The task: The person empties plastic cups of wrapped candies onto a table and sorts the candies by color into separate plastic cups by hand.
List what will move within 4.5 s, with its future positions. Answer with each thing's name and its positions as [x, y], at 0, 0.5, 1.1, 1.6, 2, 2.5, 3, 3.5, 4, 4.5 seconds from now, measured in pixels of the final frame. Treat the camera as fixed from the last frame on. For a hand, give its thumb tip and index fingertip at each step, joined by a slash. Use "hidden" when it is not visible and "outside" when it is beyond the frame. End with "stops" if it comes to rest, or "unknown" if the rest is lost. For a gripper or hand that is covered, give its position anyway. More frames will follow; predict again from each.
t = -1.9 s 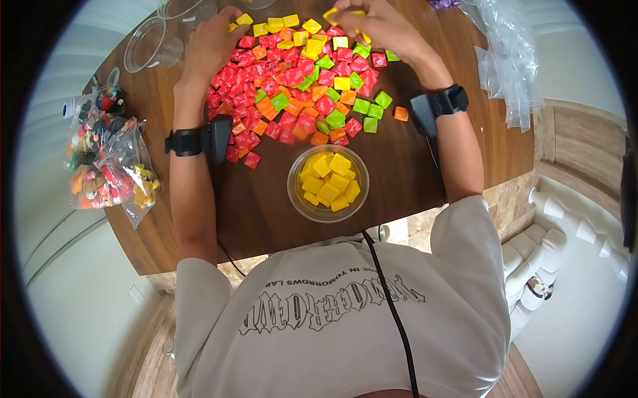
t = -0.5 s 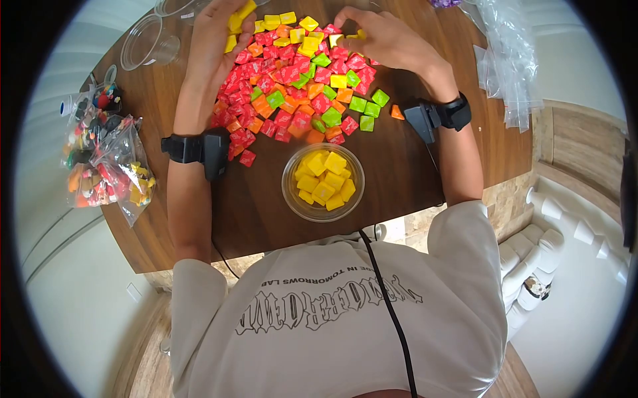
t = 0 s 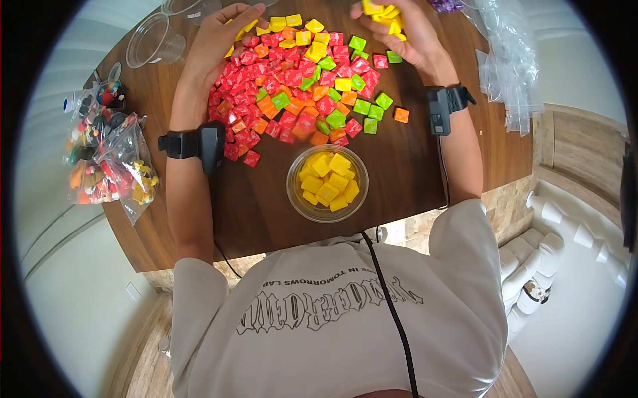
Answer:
handful of yellow wrapped candies: [242, 30] [263, 27] [250, 24] [257, 26] [255, 28] [253, 37] [294, 180] [307, 193] hidden hidden
handful of yellow wrapped candies: [384, 18] [356, 21] [331, 10] [303, 12] [296, 16] [318, 63] [357, 166] [335, 171] [315, 185] hidden
left hand: [254, 10]/[260, 17] [277, 26]/[268, 18] [256, 24]/[251, 18] [264, 30]/[259, 21] [262, 31]/[255, 21] [265, 46]/[264, 31] [318, 190]/[314, 170] [284, 144]/[309, 138] [286, 158]/[319, 147] [326, 159]/[348, 131]
right hand: [364, 8]/[354, 20] [327, 12]/[330, 21] [324, 12]/[320, 11] [304, 14]/[307, 5] [296, 25]/[296, 11] [306, 10]/outside [329, 177]/[332, 158] [316, 191]/[327, 186] [324, 191]/[323, 190] [385, 140]/[363, 162]

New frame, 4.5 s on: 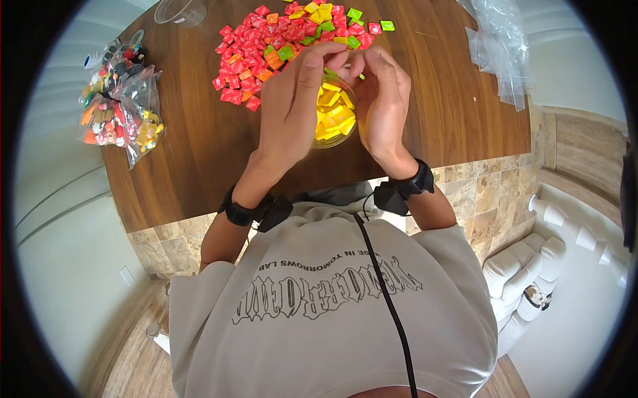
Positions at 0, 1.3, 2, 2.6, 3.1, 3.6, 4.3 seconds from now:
small bunch of yellow wrapped candies: [321, 13] [321, 13] [321, 13] [321, 13] [321, 8] outside outside
left hand: [317, 55]/[338, 49] [348, 101]/[346, 85] [341, 89]/[343, 68] [322, 57]/[333, 55] [287, 11]/outside [292, 2]/outside [286, 3]/outside
right hand: [370, 55]/[352, 73] [365, 70]/[336, 53] [348, 68]/[338, 48] [345, 71]/[334, 52] [316, 19]/outside [326, 2]/outside outside

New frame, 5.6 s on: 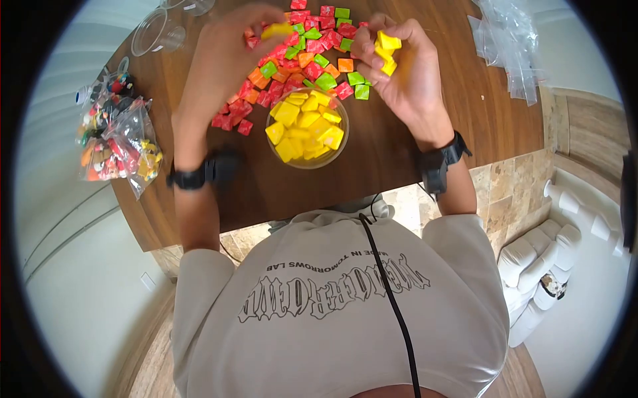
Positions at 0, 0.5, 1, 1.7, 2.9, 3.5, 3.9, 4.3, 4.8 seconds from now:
small bunch of yellow wrapped candies: [276, 32] [282, 142] hidden hidden hidden hidden hidden hidden hidden
small bunch of yellow wrapped candies: [386, 53] [303, 118] hidden hidden hidden hidden hidden hidden hidden
yellow wrapped candy: hidden hidden hidden hidden hidden [332, 70] [338, 74] [305, 103] [292, 105]
left hand: [279, 37]/[276, 20] [308, 162]/[308, 147] [312, 143]/[278, 107] [281, 131]/[272, 97] [264, 105]/[292, 79] [291, 108]/[308, 87] [290, 104]/[307, 90] [287, 107]/[300, 88] [288, 113]/[295, 87]
right hand: [390, 27]/[382, 32] [309, 90]/[285, 95] [312, 92]/[286, 97] [315, 93]/[296, 90] [303, 112]/[285, 80] [343, 74]/[335, 60] [344, 76]/[346, 63] [313, 97]/[314, 84] [299, 101]/[295, 87]

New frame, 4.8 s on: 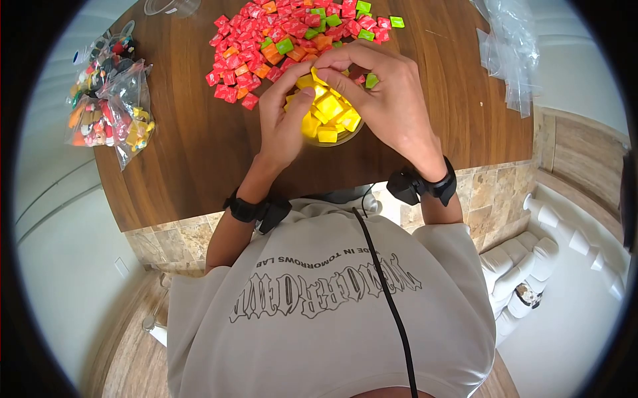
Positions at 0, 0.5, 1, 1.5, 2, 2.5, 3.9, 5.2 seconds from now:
clear plastic cup of yellow candies: [326, 109] [326, 109] [322, 111] [320, 109] [439, 0] [465, 3] [471, 9] [471, 9]
left hand: [306, 88]/[316, 64] [302, 84]/[319, 62] [270, 76]/[309, 51] [160, 79]/[183, 49] [167, 67]/[171, 59] [201, 60]/[195, 41] [220, 59]/[212, 37] [221, 63]/[214, 36]
right hand: [326, 74]/[324, 60] [328, 79]/[330, 71] [311, 126]/[304, 78] [324, 137]/[289, 89] [432, 5]/outside outside outside outside

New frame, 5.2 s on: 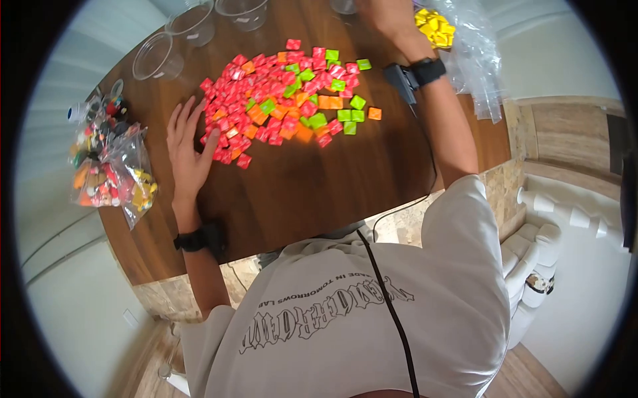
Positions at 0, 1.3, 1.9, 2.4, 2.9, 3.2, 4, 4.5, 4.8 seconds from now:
clear plastic cup: [346, 5] [282, 174] stops
small bunch of green wrapped candies: hidden [262, 105] [262, 105] [263, 107] [242, 109] [249, 103] [252, 104] [266, 101] [237, 163]
handful of green wrapped candies: [352, 115] [352, 115] [354, 120] [350, 112] [355, 122] [357, 128] [361, 116] [351, 123] [361, 125]
left hand: [213, 127]/[203, 103] [230, 151]/[224, 137] [217, 150]/[211, 134] [270, 118]/[273, 101] [242, 118]/[240, 101] [248, 110]/[250, 95] [269, 100]/[278, 98] [288, 116]/[290, 107] [249, 167]/[242, 158]
right hand: [365, 0]/outside [352, 126]/[354, 106] [345, 135]/[344, 115] [342, 117]/[355, 100] [339, 115]/[347, 109] [347, 115]/[358, 117] [336, 106]/[334, 116] [330, 126]/[340, 127] [359, 113]/[351, 121]

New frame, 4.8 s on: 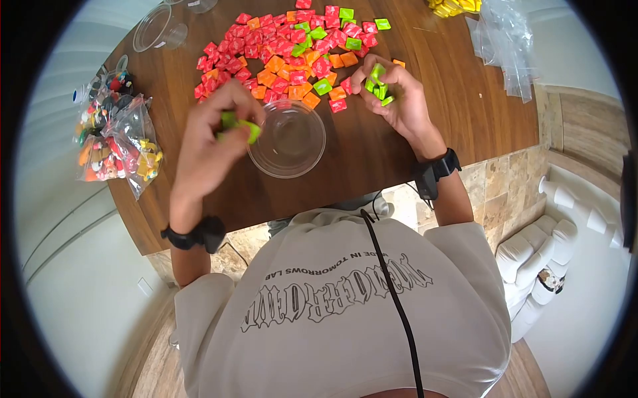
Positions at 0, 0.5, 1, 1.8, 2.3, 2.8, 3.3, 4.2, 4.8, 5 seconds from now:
small bunch of green wrapped candies: [240, 126] [299, 132] stops
handful of green wrapped candies: [378, 86] [364, 86] [352, 87] [381, 56] [413, 28] [427, 38] [378, 10] [372, 19] [367, 25] [366, 26]
small bunch of green wrapped candies: hidden hidden hidden [275, 51] [272, 50] [247, 43] [284, 50] [287, 24] [313, 31] [306, 29]
left hand: [247, 129]/[238, 120] [293, 126]/[301, 107] [290, 54]/[304, 39] [252, 53]/[262, 32] [271, 56]/[280, 33] [244, 31]/[257, 24] [284, 53]/[285, 39] [299, 23]/[292, 27] [323, 41]/[315, 31] [317, 38]/[304, 32]
right hand: [375, 72]/[367, 80] [329, 92]/[326, 73] [340, 85]/[336, 65] [368, 57]/[365, 46] [393, 23]/[397, 23] [420, 24]/[409, 23] [356, 7]/outside [351, 22]/[363, 25] [358, 30]/[352, 19] [360, 30]/[357, 21]

